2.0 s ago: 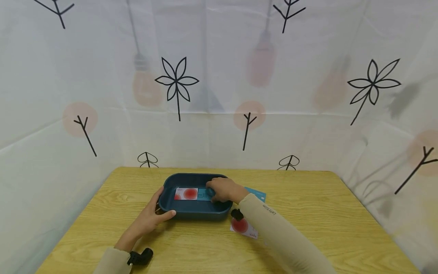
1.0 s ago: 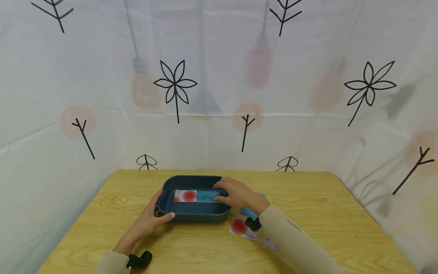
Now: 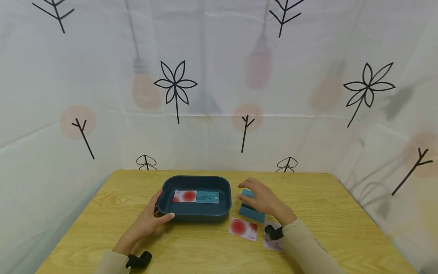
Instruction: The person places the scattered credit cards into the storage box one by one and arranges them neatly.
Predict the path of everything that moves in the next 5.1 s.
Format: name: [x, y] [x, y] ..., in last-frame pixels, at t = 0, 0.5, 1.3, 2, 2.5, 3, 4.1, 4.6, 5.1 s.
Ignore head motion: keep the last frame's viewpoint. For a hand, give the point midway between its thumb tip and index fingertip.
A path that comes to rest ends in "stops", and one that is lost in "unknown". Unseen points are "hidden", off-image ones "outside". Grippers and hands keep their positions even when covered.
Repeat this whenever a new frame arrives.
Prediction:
right hand: [244, 194] [257, 196] [263, 196] [263, 197] [264, 197] [264, 198] [265, 197] [264, 192] [266, 190]

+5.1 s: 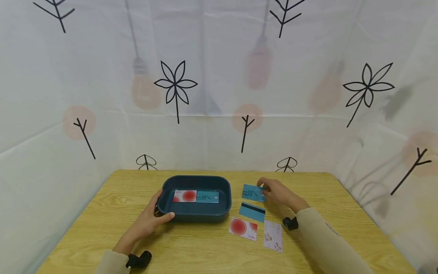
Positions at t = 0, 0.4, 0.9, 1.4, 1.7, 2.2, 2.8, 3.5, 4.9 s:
teal VIP card: [254, 193] [253, 193] [250, 189] [244, 181] [238, 178] [227, 178] [216, 183] [203, 189] [185, 205]
right hand: [266, 190] [266, 190] [262, 186] [256, 178] [251, 175] [239, 175] [227, 179] [215, 185] [196, 201]

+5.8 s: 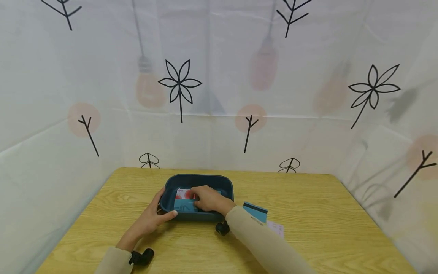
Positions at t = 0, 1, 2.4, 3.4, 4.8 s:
right hand: [196, 202] [195, 203] [202, 200] [221, 204] [255, 203]

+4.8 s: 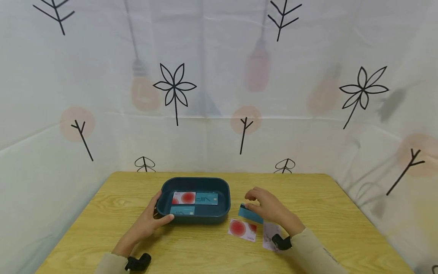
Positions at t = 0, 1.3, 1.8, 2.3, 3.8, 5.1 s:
right hand: [251, 204] [263, 217] [264, 219] [267, 219] [260, 212] [257, 211]

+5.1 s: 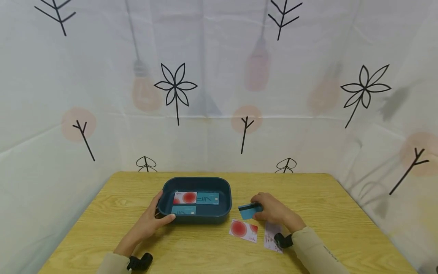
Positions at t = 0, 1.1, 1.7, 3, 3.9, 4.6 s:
teal card with black magnetic stripe: [250, 211] [254, 211] [254, 208] [251, 199] [248, 196] [243, 191]
right hand: [258, 210] [266, 213] [264, 205] [263, 198] [260, 195] [255, 190]

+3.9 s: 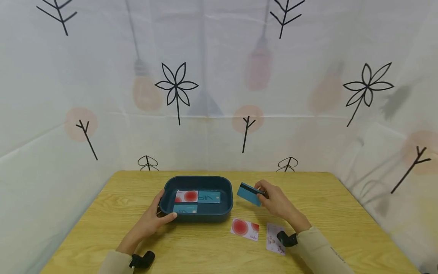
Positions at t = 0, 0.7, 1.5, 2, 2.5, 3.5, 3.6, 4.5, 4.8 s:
teal card with black magnetic stripe: [250, 195] [244, 190] [229, 188] [219, 192] [211, 196] [209, 203] [209, 203] [210, 206] [210, 207]
right hand: [262, 194] [257, 189] [239, 187] [229, 190] [221, 193] [216, 198] [216, 198] [218, 201] [219, 203]

